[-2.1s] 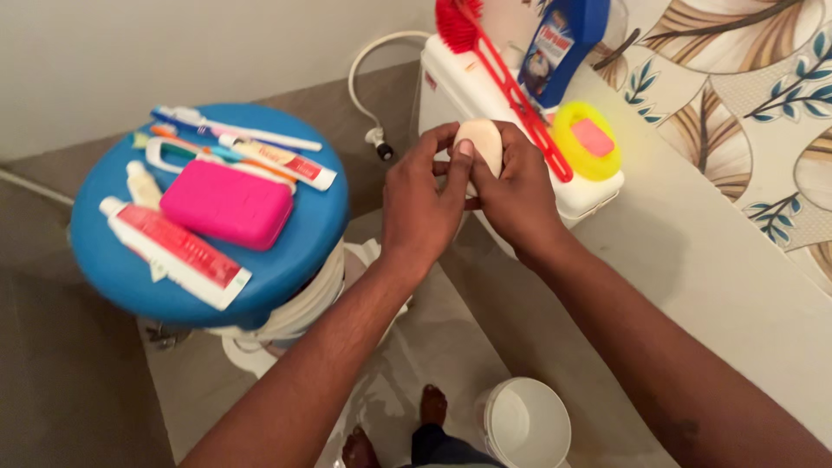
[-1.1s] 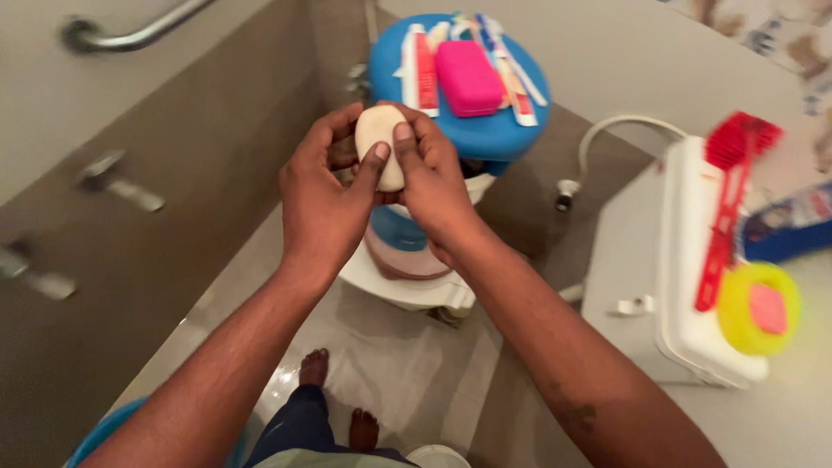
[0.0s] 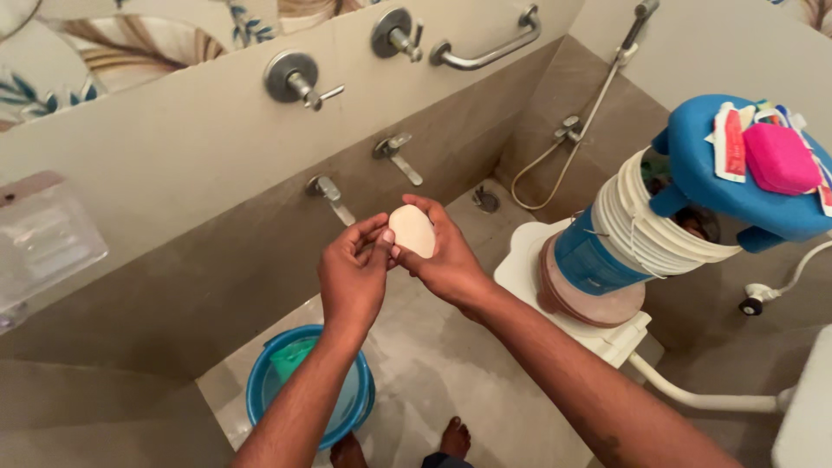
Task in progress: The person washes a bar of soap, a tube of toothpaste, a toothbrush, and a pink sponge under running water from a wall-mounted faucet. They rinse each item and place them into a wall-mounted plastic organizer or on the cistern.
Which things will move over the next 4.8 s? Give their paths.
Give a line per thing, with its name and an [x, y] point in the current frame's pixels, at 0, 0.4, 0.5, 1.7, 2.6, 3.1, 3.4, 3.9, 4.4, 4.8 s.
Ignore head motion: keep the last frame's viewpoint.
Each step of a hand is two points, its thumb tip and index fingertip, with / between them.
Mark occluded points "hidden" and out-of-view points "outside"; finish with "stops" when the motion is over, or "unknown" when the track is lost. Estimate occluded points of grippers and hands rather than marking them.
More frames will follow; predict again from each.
cream oval soap bar: [412, 231] [367, 245] [368, 250] [351, 243] [356, 239] [403, 237] [400, 191] [373, 231] [353, 255] [292, 274]
left hand: [388, 231]/[385, 217] [346, 249]/[350, 246] [342, 252]/[350, 252] [332, 184]/[326, 185] [334, 181]/[322, 183] [335, 311]/[335, 316] [353, 299]/[352, 303] [355, 262]/[359, 263] [338, 253]/[346, 251] [276, 274]/[264, 276]
right hand: [391, 250]/[404, 200] [341, 267]/[352, 218] [349, 265]/[345, 229] [350, 226]/[344, 225] [350, 226]/[348, 220] [394, 241]/[394, 238] [392, 198]/[387, 194] [363, 236]/[364, 231] [350, 235]/[338, 238] [292, 258]/[278, 255]

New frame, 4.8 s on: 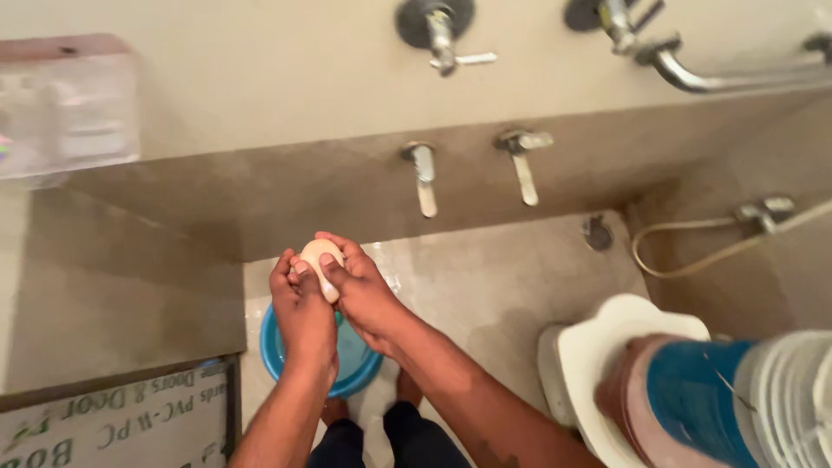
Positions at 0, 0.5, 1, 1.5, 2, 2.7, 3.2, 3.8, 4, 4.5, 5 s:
cream oval soap bar: [321, 265] [160, 255] outside outside outside outside outside outside stops
bunch of purple and green toothbrushes: hidden outside outside outside outside outside outside outside outside [7, 96] [25, 113]
left hand: [299, 263]/[292, 252] [110, 272]/[106, 242] outside outside outside outside outside outside outside outside outside
right hand: [324, 254]/[317, 236] [133, 245]/[126, 222] outside outside outside outside outside outside outside outside outside

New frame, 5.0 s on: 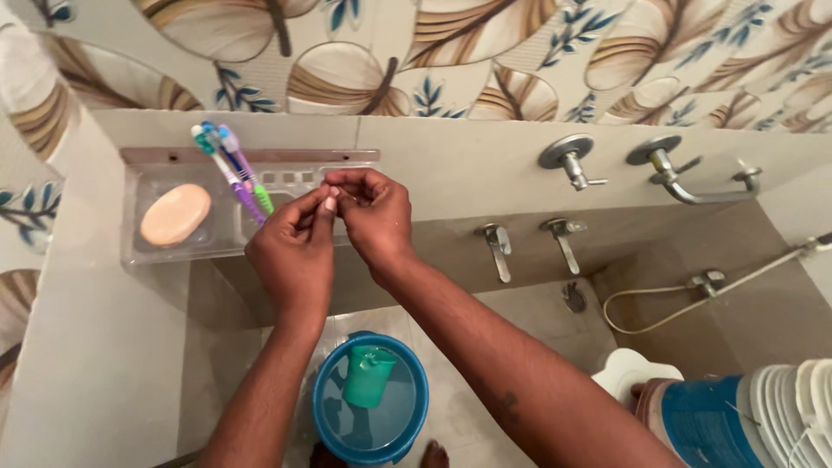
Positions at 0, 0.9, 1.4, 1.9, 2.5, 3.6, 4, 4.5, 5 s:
left hand: [328, 201]/[324, 189] [641, 310]/[627, 284] [783, 383]/[748, 352] outside outside outside outside outside outside
right hand: [335, 190]/[330, 177] [604, 283]/[592, 262] [753, 369]/[730, 344] outside outside outside outside outside outside

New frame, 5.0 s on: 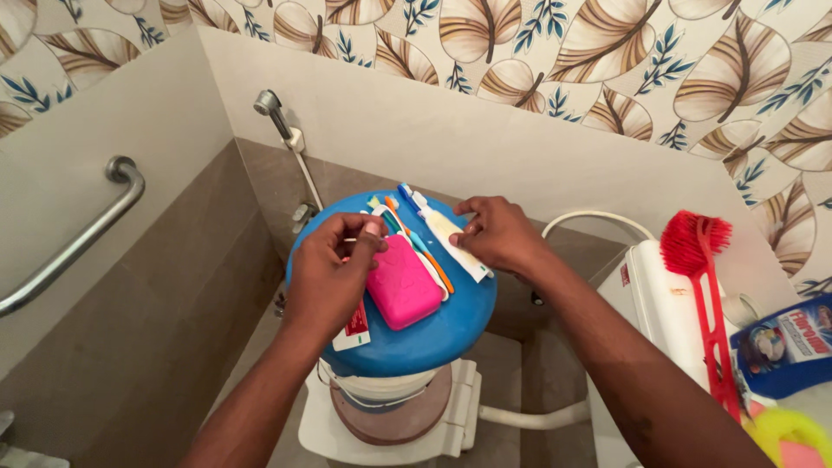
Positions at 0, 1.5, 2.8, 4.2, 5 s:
small cream and red toothpaste tube: [454, 243] outside outside hidden outside
left hand: [375, 224]/[380, 226] outside outside outside outside
right hand: [452, 241]/[458, 214] outside outside outside outside

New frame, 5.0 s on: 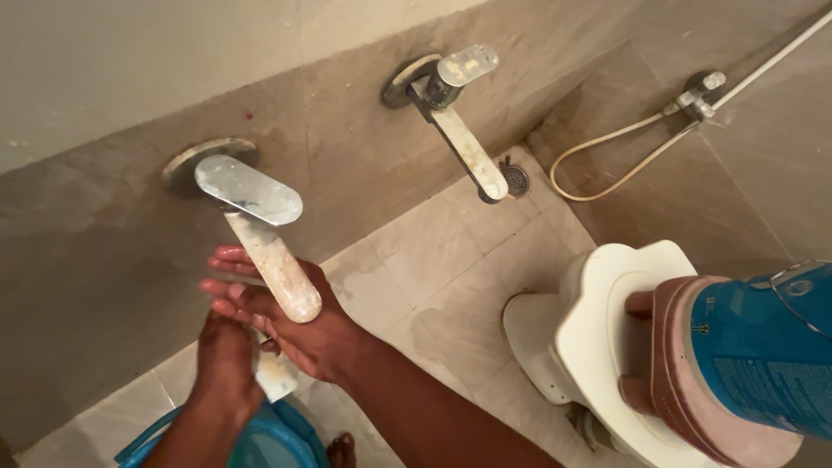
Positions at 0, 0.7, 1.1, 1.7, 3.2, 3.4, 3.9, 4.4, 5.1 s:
small cream and red toothpaste tube: [270, 367] [325, 323] [356, 297] [343, 307] [288, 366] [298, 348] [332, 332] [318, 332] [320, 329]
left hand: [240, 296]/[254, 289] [275, 287]/[298, 275] [332, 262]/[336, 240] [268, 242]/[278, 250] [240, 313]/[266, 306] [247, 299]/[272, 290] [311, 296]/[324, 283] [288, 283]/[305, 272] [287, 276]/[310, 266]
right hand: [236, 290]/[237, 268] [260, 282]/[255, 275] [337, 289]/[329, 283] [323, 290]/[318, 272] [238, 304]/[229, 284] [264, 297]/[273, 286] [324, 328]/[332, 343] [336, 329]/[330, 356] [333, 309]/[333, 356]

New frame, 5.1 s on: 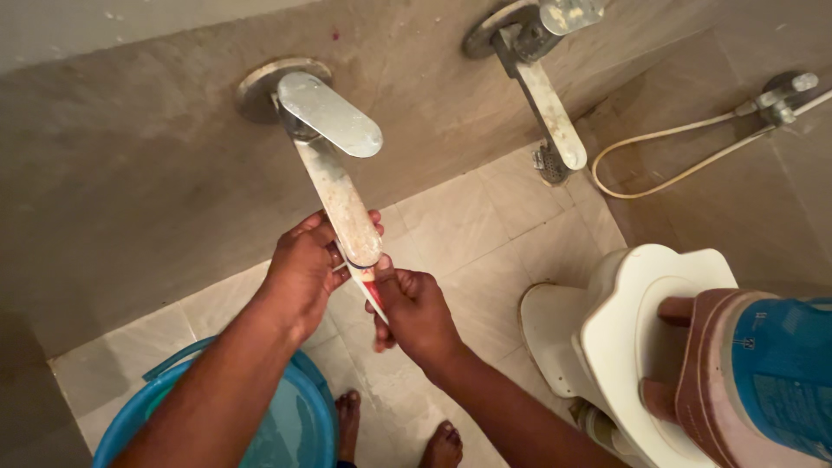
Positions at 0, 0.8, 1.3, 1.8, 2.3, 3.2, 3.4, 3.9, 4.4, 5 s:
small cream and red toothpaste tube: [365, 279] [358, 226] [374, 247] [383, 287] [373, 313] [526, 430] [651, 447] outside outside outside
chrome faucet lever handle: [330, 114] [330, 114] [330, 114] [322, 113] [314, 114] [336, 151] stops
left hand: [339, 221]/[361, 215] [340, 212]/[370, 210] [369, 249]/[385, 257] [366, 127]/[299, 73] [360, 135]/[297, 69] [380, 338]/[333, 311] outside outside outside outside
right hand: [381, 261]/[374, 309] [333, 233]/[335, 229] [364, 256]/[360, 250] [367, 277]/[363, 278] [361, 314]/[360, 302] [506, 412]/[499, 404] [641, 440]/[606, 420] outside outside outside

